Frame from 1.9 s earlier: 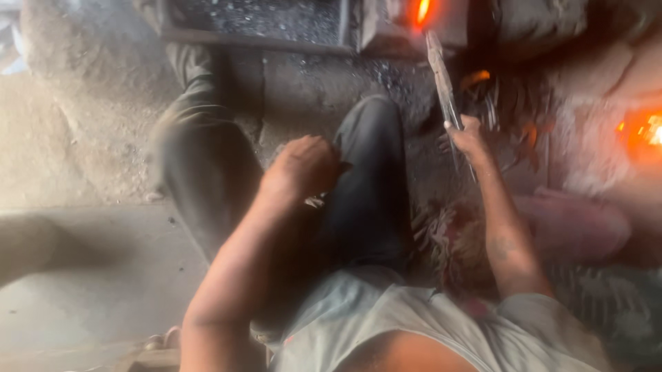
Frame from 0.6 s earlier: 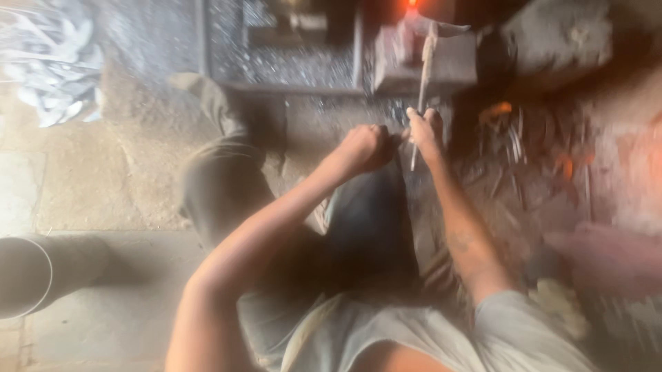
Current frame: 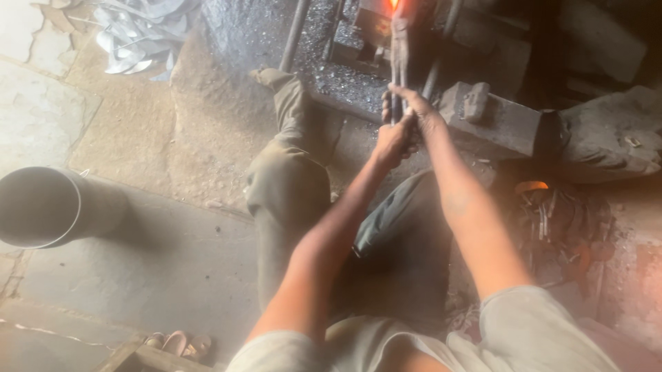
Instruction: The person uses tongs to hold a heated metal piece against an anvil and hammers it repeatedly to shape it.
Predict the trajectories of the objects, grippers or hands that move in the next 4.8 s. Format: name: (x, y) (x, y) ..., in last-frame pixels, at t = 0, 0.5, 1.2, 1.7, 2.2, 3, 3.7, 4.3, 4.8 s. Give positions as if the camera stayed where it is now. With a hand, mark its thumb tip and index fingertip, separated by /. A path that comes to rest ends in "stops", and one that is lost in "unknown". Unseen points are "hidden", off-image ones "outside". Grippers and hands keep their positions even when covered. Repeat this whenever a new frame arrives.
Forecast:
long metal tongs: (398, 77) (402, 71) (392, 70) (386, 60) (390, 60) (386, 69) (384, 78) (384, 87) (392, 85)
curved metal blade with red-hot tang: (396, 8) (399, 4) outside outside outside (405, 5) (408, 19) (408, 29) (407, 28)
left hand: (409, 109)/(411, 129) (411, 108)/(413, 128) (390, 112)/(399, 125) (390, 100)/(384, 113) (389, 115)/(379, 112) (385, 118)/(377, 125) (376, 126)/(371, 134) (374, 136)/(370, 141) (384, 134)/(388, 155)
right hand: (391, 88)/(389, 98) (397, 79)/(397, 92) (385, 91)/(383, 96) (386, 63)/(384, 81) (384, 72)/(386, 87) (377, 83)/(382, 96) (384, 90)/(379, 102) (385, 97)/(380, 109) (382, 101)/(384, 119)

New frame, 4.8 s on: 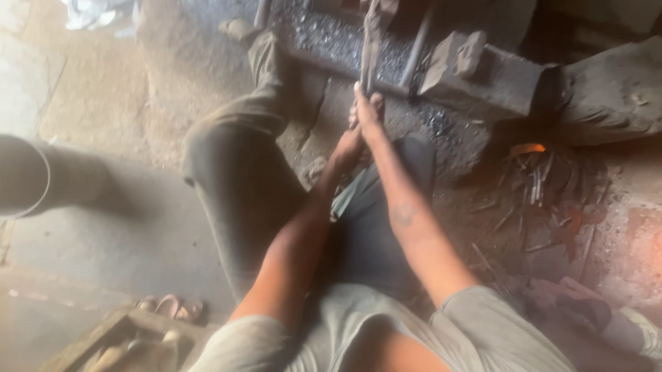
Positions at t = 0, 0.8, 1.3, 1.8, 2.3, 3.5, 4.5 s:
long metal tongs: (368, 64) (363, 58) (361, 51) (361, 65) (361, 60) (375, 61) (370, 66)
left hand: (362, 118)/(367, 139) (354, 114)/(351, 128) (349, 108)/(346, 113) (355, 115)/(357, 133) (359, 112)/(358, 125) (366, 112)/(363, 117) (360, 118)/(358, 126)
right hand: (357, 82)/(360, 102) (361, 69)/(353, 86) (360, 71)/(352, 81) (349, 87)/(348, 101) (355, 79)/(351, 93) (376, 74)/(371, 89) (372, 75)/(367, 93)

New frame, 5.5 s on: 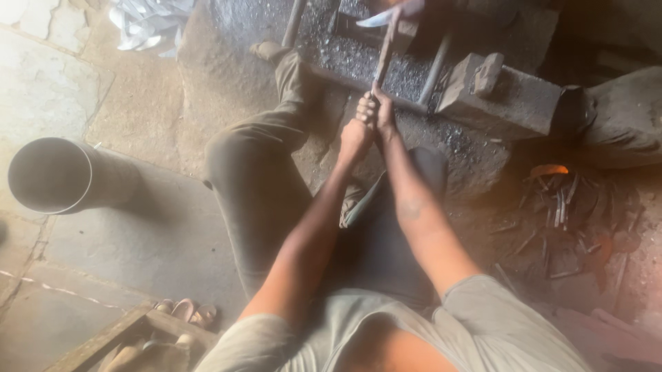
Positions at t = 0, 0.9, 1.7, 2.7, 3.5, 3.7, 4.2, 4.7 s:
curved metal blade with red-hot tang: (408, 7) outside outside outside (407, 7) outside outside (410, 4)
left hand: (368, 122)/(367, 131) (372, 118)/(375, 130) (366, 125)/(370, 143) (370, 118)/(369, 140) (361, 125)/(358, 137) (371, 124)/(371, 145) (376, 119)/(376, 136) (370, 132)/(370, 148)
right hand: (374, 82)/(370, 98) (363, 90)/(367, 105) (362, 94)/(363, 105) (361, 87)/(364, 96) (369, 84)/(360, 93) (365, 95)/(366, 104) (372, 90)/(370, 100) (368, 94)/(366, 107)

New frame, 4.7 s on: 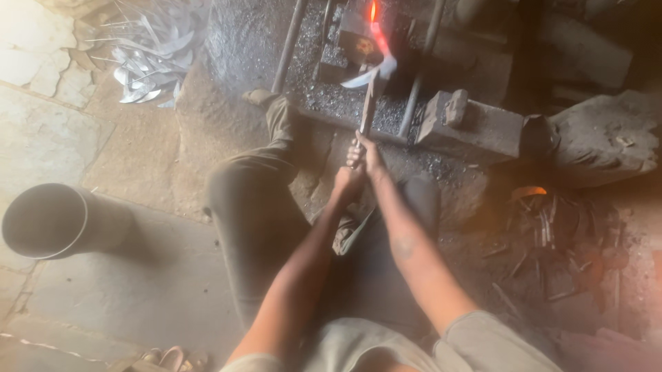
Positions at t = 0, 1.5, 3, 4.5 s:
left hand: (361, 165)/(362, 179) (364, 164)/(364, 183) (358, 156)/(354, 163) (369, 161)/(370, 180)

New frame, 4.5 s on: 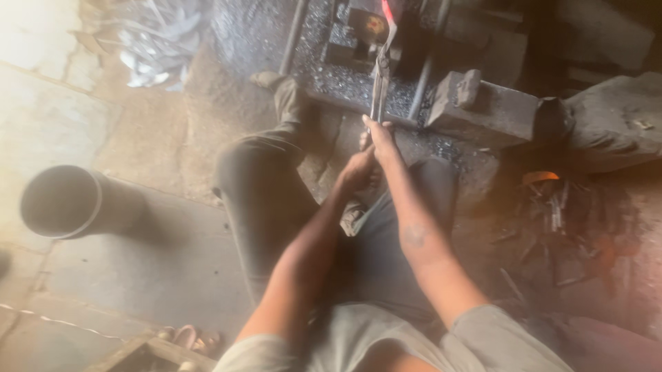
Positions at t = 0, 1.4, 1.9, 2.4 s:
curved metal blade with red-hot tang: (392, 28) (390, 16) (393, 42) (391, 39)
left hand: (374, 144)/(375, 164) (374, 144)/(375, 164) (368, 144)/(363, 154) (378, 145)/(380, 159)

